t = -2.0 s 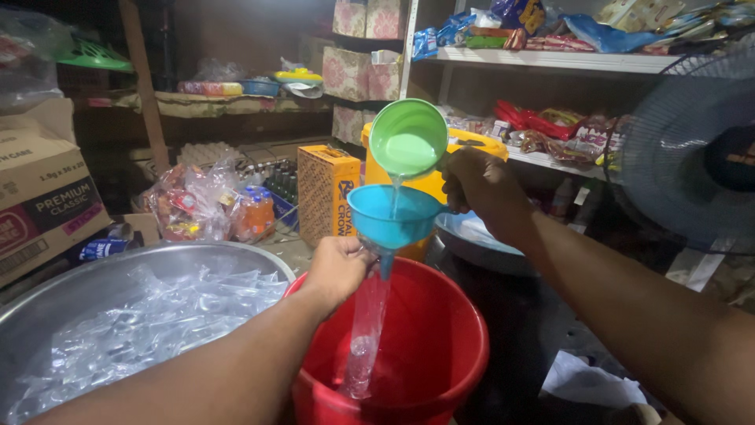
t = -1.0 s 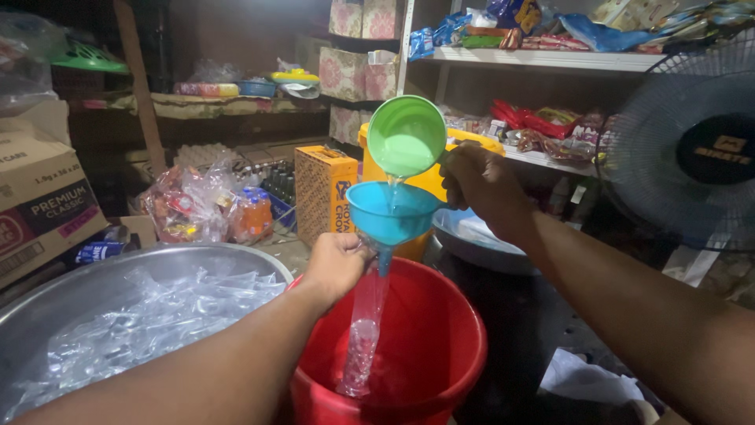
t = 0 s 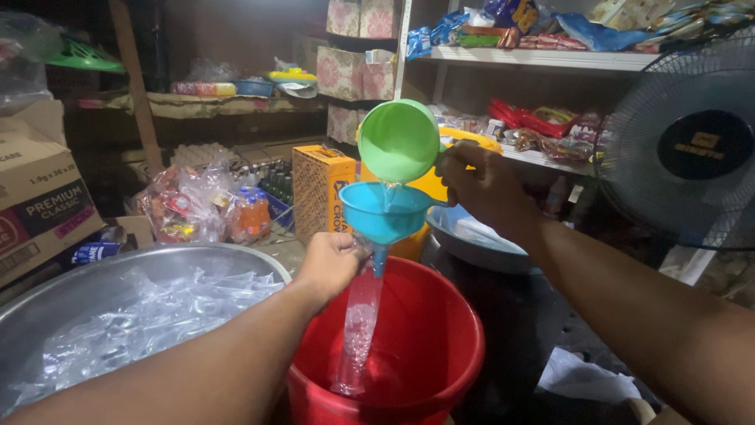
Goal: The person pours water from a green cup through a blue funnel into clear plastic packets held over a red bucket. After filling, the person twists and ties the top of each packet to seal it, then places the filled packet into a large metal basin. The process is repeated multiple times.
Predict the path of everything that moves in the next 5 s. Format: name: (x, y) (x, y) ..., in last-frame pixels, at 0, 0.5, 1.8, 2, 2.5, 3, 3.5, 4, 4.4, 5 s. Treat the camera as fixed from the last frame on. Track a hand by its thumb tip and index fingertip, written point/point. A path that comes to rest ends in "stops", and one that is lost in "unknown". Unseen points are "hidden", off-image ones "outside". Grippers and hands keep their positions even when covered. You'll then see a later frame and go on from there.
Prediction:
green plastic cup: (399, 141) (401, 129) hidden hidden hidden (482, 228) (482, 228) (482, 228) (482, 228) hidden
blue funnel: (385, 214) (380, 213) (388, 202) (382, 199) (387, 189) (500, 163) (491, 196) stops
clear plastic packet: (359, 327) (358, 327) (363, 322) (360, 321) (362, 321) (365, 306) (385, 296) (390, 303) (388, 304) (400, 288)
left hand: (365, 251)/(371, 260) (366, 249)/(372, 256) (371, 243)/(382, 242) (363, 241)/(373, 243) (371, 232)/(378, 241) (377, 224)/(383, 227) (397, 192)/(402, 194) (409, 179)/(416, 190) (396, 174)/(405, 188) (413, 236)/(435, 256)
right hand: (444, 161)/(439, 174) (444, 170)/(445, 168) (440, 181)/(452, 199) (437, 186)/(447, 206) (443, 170)/(454, 187) (527, 172)/(511, 185) (439, 224)/(427, 233) (393, 246)/(384, 232) (402, 231)/(383, 227) (417, 177)/(406, 174)

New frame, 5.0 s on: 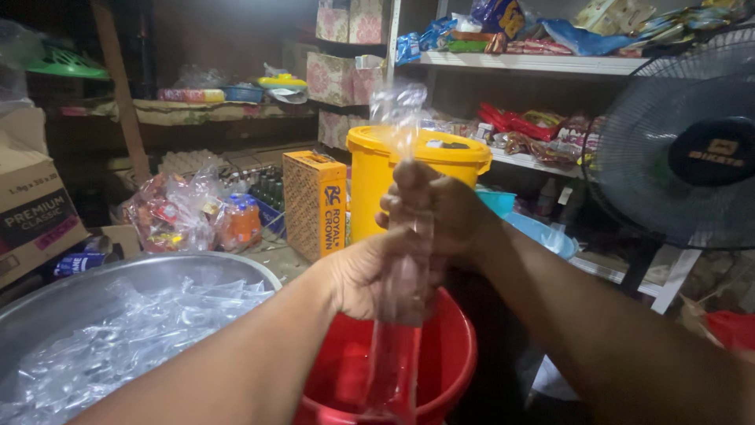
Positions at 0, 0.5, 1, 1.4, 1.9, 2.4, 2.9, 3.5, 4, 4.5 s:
clear plastic packet: (400, 295) (415, 277) (414, 222) (415, 264) (426, 269) (424, 262) (392, 284) stops
left hand: (412, 242)/(435, 262) (427, 241)/(432, 232) (441, 244)/(410, 214) (438, 251)/(433, 250) (417, 176)/(429, 173) (429, 186)/(438, 187) (413, 215)/(418, 222) (405, 214)/(404, 222) stops
right hand: (414, 182)/(403, 180) (411, 203)/(404, 182) (423, 191)/(411, 182) (433, 176)/(418, 172) (426, 182)/(408, 167) (436, 178)/(424, 173) (424, 185)/(406, 178) (419, 222)/(416, 223) (418, 215)/(417, 223) (418, 215)/(416, 223)

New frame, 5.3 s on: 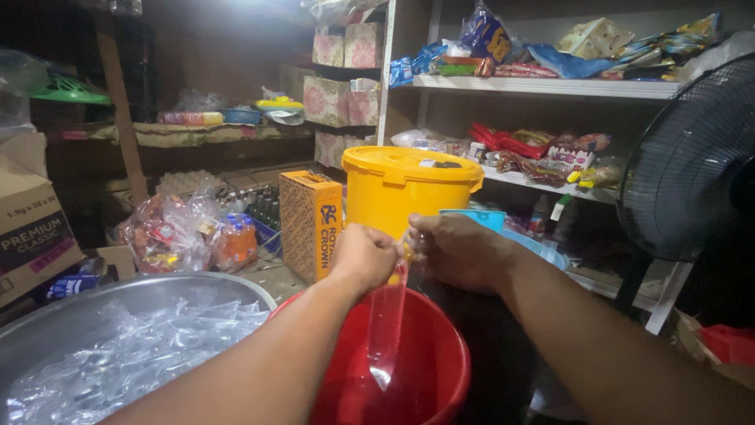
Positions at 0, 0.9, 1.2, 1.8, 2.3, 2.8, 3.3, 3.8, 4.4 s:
clear plastic packet: (388, 316) (355, 259) (396, 267) (384, 314) (388, 308) (397, 321) (403, 330) (411, 333) (409, 334)
left hand: (398, 250)/(396, 256) (382, 128)/(400, 130) (396, 170)/(415, 167) (397, 205)/(405, 214) (400, 218)/(397, 223) (392, 228)/(408, 227) (408, 236)/(420, 240) (420, 244)/(431, 248) (414, 242)/(418, 243)
right hand: (410, 219)/(414, 231) (421, 178)/(419, 192) (428, 151)/(417, 174) (405, 205)/(407, 210) (393, 220)/(404, 214) (404, 225)/(405, 231) (424, 226)/(418, 231) (421, 228)/(423, 233) (409, 242)/(422, 235)

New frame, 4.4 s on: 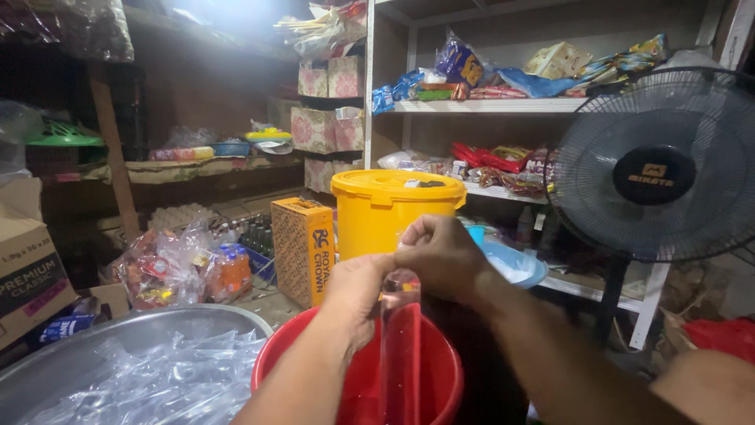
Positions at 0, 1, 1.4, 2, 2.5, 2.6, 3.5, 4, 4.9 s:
clear plastic packet: (400, 345) (395, 351) (399, 340) (401, 350) (405, 356) (406, 355) (415, 340) (416, 339) (341, 310)
left hand: (399, 258)/(403, 259) (398, 257)/(400, 268) (399, 231)/(405, 233) (394, 261)/(401, 256) (396, 260)/(404, 259) (395, 263)/(406, 262) (423, 267)/(437, 274) (425, 258)/(436, 257) (315, 270)/(328, 279)
right hand: (395, 258)/(406, 251) (401, 256)/(407, 257) (412, 229)/(412, 215) (424, 243)/(415, 230) (418, 259)/(404, 262) (419, 256)/(408, 259) (451, 241)/(424, 225) (453, 213)/(428, 197) (353, 257)/(342, 247)

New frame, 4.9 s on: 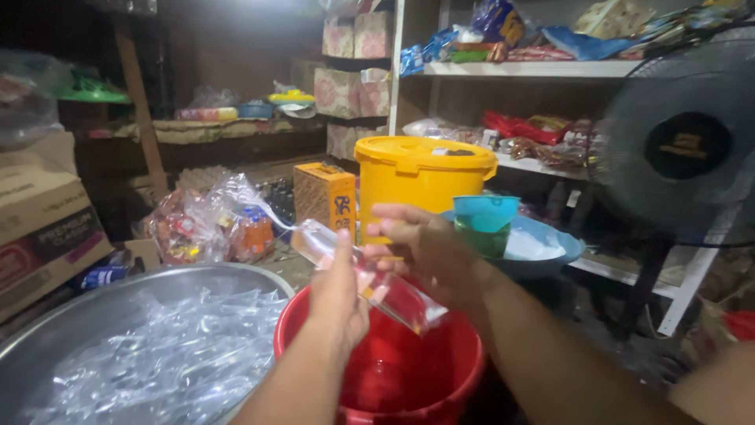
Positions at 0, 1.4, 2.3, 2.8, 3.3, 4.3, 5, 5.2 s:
clear plastic packet: hidden hidden hidden hidden hidden (427, 241) (438, 237) (445, 235)
left hand: (343, 234)/(356, 244) (196, 339)/(197, 345) (355, 265)/(366, 262) (392, 270)/(400, 269) (395, 271)/(403, 271) (412, 273)/(423, 276) (418, 217)/(433, 223) (428, 226)/(438, 231)
right hand: (384, 223)/(373, 212) (318, 295)/(305, 294) (426, 238)/(418, 231) (420, 249)/(416, 238) (425, 237)/(420, 237) (427, 218)/(429, 210) (447, 229)/(440, 238) (455, 225)/(438, 246)

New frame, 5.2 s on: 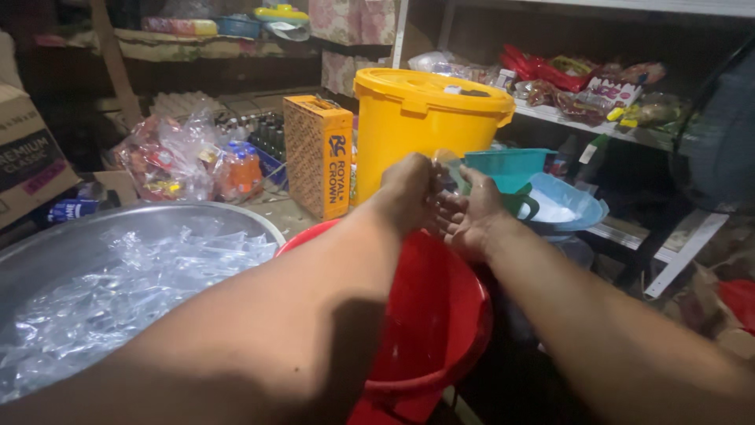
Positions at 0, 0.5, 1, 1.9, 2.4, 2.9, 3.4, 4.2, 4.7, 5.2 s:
blue funnel: (505, 168) (505, 168) (505, 168) (505, 168) (505, 168) (505, 168) (493, 164) (498, 162) (515, 55) (507, 65)
clear plastic packet: (448, 177) (415, 192) (417, 261) (404, 263) (391, 266) (392, 284) stops
left hand: (430, 165)/(441, 172) (398, 169)/(403, 172) (421, 164)/(432, 184) (411, 171)/(411, 186) (417, 169)/(415, 187) (411, 169)/(413, 168) (403, 163)/(406, 164) (414, 162)/(408, 156) (423, 161)/(415, 157) (427, 163)/(417, 156)
right hand: (462, 166)/(439, 189) (445, 171)/(434, 176) (409, 216)/(402, 215) (433, 152)/(431, 157) (422, 142)/(425, 168) (554, 108)/(563, 118) (531, 138)/(535, 150) (534, 136)/(541, 145) (574, 68)/(552, 78) (572, 81)/(543, 91)

